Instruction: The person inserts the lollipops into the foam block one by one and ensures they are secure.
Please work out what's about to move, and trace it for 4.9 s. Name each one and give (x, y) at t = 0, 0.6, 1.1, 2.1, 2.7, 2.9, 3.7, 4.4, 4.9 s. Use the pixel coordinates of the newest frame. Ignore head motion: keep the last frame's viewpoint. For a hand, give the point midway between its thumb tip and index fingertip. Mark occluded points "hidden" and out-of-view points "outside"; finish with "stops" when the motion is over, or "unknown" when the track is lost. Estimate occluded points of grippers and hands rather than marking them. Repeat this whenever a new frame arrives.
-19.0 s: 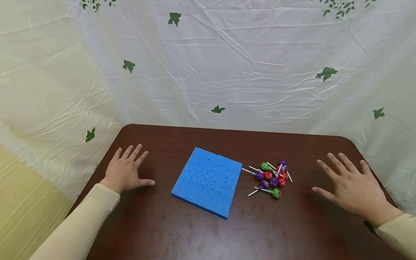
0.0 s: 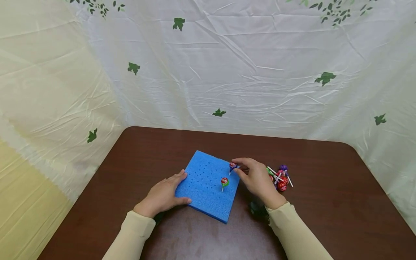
purple lollipop: (275, 186) (275, 186) (275, 186) (275, 186) (272, 187) (270, 187) (268, 184) (260, 175) (253, 164)
right hand: (240, 165) (242, 162) (253, 160) (287, 177) (278, 186) (276, 188) (273, 185) (263, 175) (257, 166)

